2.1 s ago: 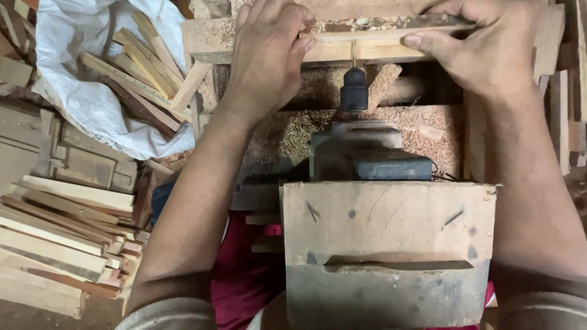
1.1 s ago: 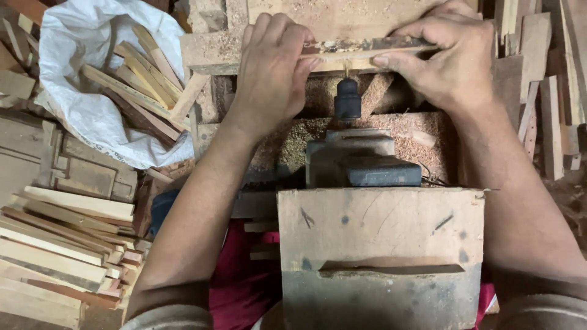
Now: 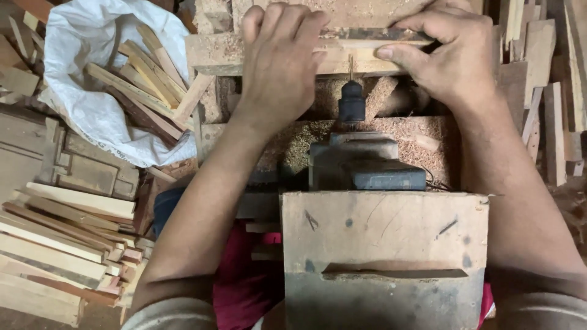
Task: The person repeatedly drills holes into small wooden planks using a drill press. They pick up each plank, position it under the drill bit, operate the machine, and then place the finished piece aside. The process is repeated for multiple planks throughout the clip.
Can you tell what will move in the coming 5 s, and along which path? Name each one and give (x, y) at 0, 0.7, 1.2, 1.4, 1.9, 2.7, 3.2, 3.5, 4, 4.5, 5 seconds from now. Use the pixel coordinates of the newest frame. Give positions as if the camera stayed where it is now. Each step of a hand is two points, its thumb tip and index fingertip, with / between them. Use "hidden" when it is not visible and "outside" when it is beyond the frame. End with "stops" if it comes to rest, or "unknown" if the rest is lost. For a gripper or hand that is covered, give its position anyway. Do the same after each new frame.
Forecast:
wooden plank with dark bark edge: (347, 37) (337, 39) (312, 41) (312, 44) (293, 27) (109, 88) hidden hidden hidden (140, 104) (140, 104)
pale pinkish rough-grained wooden plank: hidden hidden hidden hidden hidden hidden hidden hidden (579, 114) (507, 5) (380, 25)
left hand: (322, 47)/(326, 20) (326, 43)/(315, 35) (329, 44)/(317, 36) (326, 44)/(318, 43) (313, 30)/(297, 3) (153, 89)/(150, 90) (252, 50)/(251, 30) (248, 54)/(251, 35) (244, 45)/(247, 30) (324, 34)/(322, 7) (306, 37)/outside
right hand: (375, 50)/(393, 28) (369, 53)/(386, 29) (375, 46)/(382, 29) (373, 50)/(381, 31) (386, 27)/outside (394, 42)/(401, 12) (502, 22)/(514, 0) (565, 101)/(564, 107) outside (563, 14)/outside (438, 49)/outside

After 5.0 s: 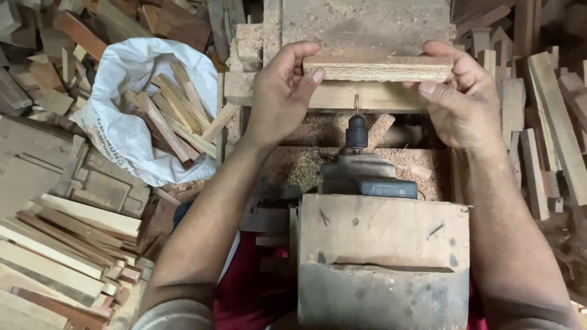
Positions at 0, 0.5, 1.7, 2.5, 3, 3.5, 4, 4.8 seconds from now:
pale pinkish rough-grained wooden plank: (378, 69) (418, 48) (398, 89) (394, 76) (385, 86) (376, 85) (367, 91) (355, 89)
left hand: (322, 75)/(318, 46) (331, 71)/(328, 45) (348, 95)/(350, 85) (337, 84)/(342, 74) (337, 92)/(334, 83) (319, 92)/(347, 70) (332, 94)/(331, 90) (313, 92)/(313, 91)
right hand: (422, 88)/(427, 49) (423, 66)/(436, 56) (392, 98)/(404, 86) (392, 89)/(404, 69) (391, 96)/(403, 80) (387, 92)/(400, 79) (373, 98)/(385, 85) (379, 94)/(389, 81)

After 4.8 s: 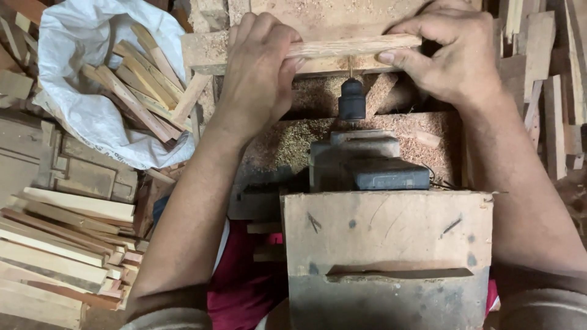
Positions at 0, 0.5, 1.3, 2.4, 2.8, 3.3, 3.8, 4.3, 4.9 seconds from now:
pale pinkish rough-grained wooden plank: (347, 46) (326, 41) (305, 41) (296, 39) (80, 103) (130, 106) hidden hidden hidden
left hand: (294, 54)/(293, 52) (311, 47)/(308, 40) (332, 50)/(328, 25) (322, 43)/(303, 19) (128, 62)/(125, 57) (134, 112)/(138, 115) (157, 39)/(144, 15) (261, 27)/(258, 9) (251, 3)/outside
right hand: (377, 50)/(389, 31) (377, 49)/(386, 30) (366, 46)/(372, 26) (367, 38)/(374, 20) (361, 43)/(370, 9) (367, 43)/(369, 21) outside (522, 102)/(524, 105) outside

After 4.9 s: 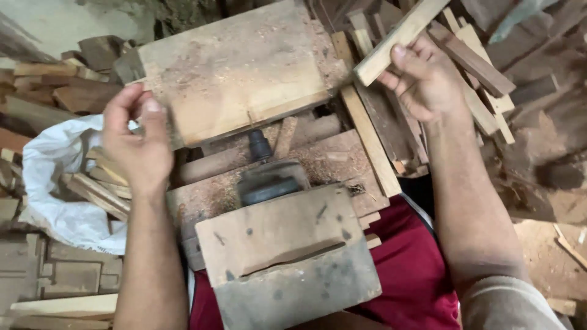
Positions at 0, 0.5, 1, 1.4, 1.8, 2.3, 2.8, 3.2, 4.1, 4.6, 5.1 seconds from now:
grey-green wooden plank: (408, 32) (258, 83) (280, 60) (282, 86) (287, 87) (282, 93) (286, 102) (270, 94) (269, 97) (250, 104) (246, 104)
left hand: (151, 100)/(141, 87) (205, 118)/(199, 99) (223, 110)/(218, 92) (229, 109)/(213, 84) (232, 110)/(230, 101) (228, 114)/(227, 108) (232, 123)/(232, 114) (217, 112)/(214, 106) (205, 125)/(218, 113) (233, 112)/(228, 108) (219, 110)/(222, 108)
right hand: (390, 55)/(388, 43) (261, 98)/(253, 77) (278, 69)/(282, 63) (275, 95)/(271, 80) (278, 99)/(284, 81) (277, 101)/(286, 88) (279, 112)/(288, 94) (276, 98)/(279, 81) (278, 103)/(284, 87) (266, 103)/(271, 91) (268, 100)/(272, 84)

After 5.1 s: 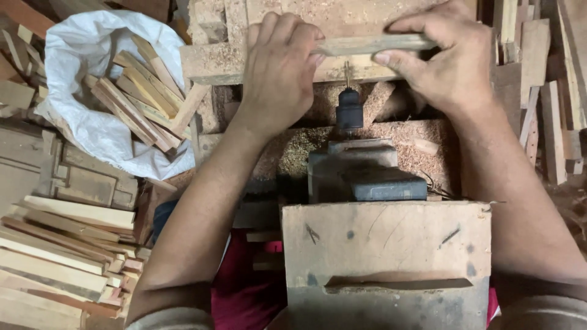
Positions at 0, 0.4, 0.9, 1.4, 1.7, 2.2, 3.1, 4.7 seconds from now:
grey-green wooden plank: (349, 45) (338, 43) (330, 45) (315, 43) (313, 44) (297, 43) (279, 57) hidden
left hand: (318, 44)/(316, 41) (298, 51)/(301, 42) (280, 56)/(311, 35) (327, 49)/(317, 39) (321, 49)/(316, 35) (329, 47)/(323, 36) (316, 51)/(309, 35) (214, 30)/(214, 11)
right hand: (377, 47)/(392, 24) (379, 48)/(392, 32) (376, 45)/(388, 31) (360, 50)/(370, 34) (363, 47)/(374, 25) (363, 47)/(368, 29) (364, 42)/(368, 22) unknown

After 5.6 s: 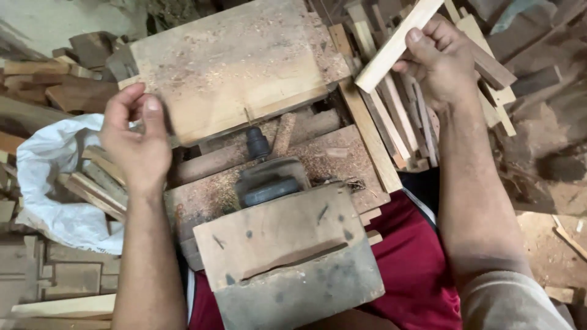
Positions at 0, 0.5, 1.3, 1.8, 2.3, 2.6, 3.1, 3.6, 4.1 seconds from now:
pale yellow wooden plank: (402, 40) (257, 75) (268, 71) (274, 85) (276, 91) (277, 95) (261, 87) (265, 91) (265, 95)
left hand: (152, 100)/(144, 88) (204, 113)/(204, 96) (204, 102)/(188, 79) (222, 108)/(224, 101) (229, 112)/(228, 103) (232, 115)/(231, 108) (214, 111)/(213, 102) (217, 114)/(215, 102) (217, 118)/(217, 104)
right hand: (407, 36)/(404, 32) (263, 91)/(252, 62) (280, 80)/(280, 66) (274, 95)/(280, 72) (271, 99)/(281, 81) (273, 104)/(281, 85) (274, 95)/(276, 72) (276, 96)/(282, 80) (276, 98)/(282, 83)

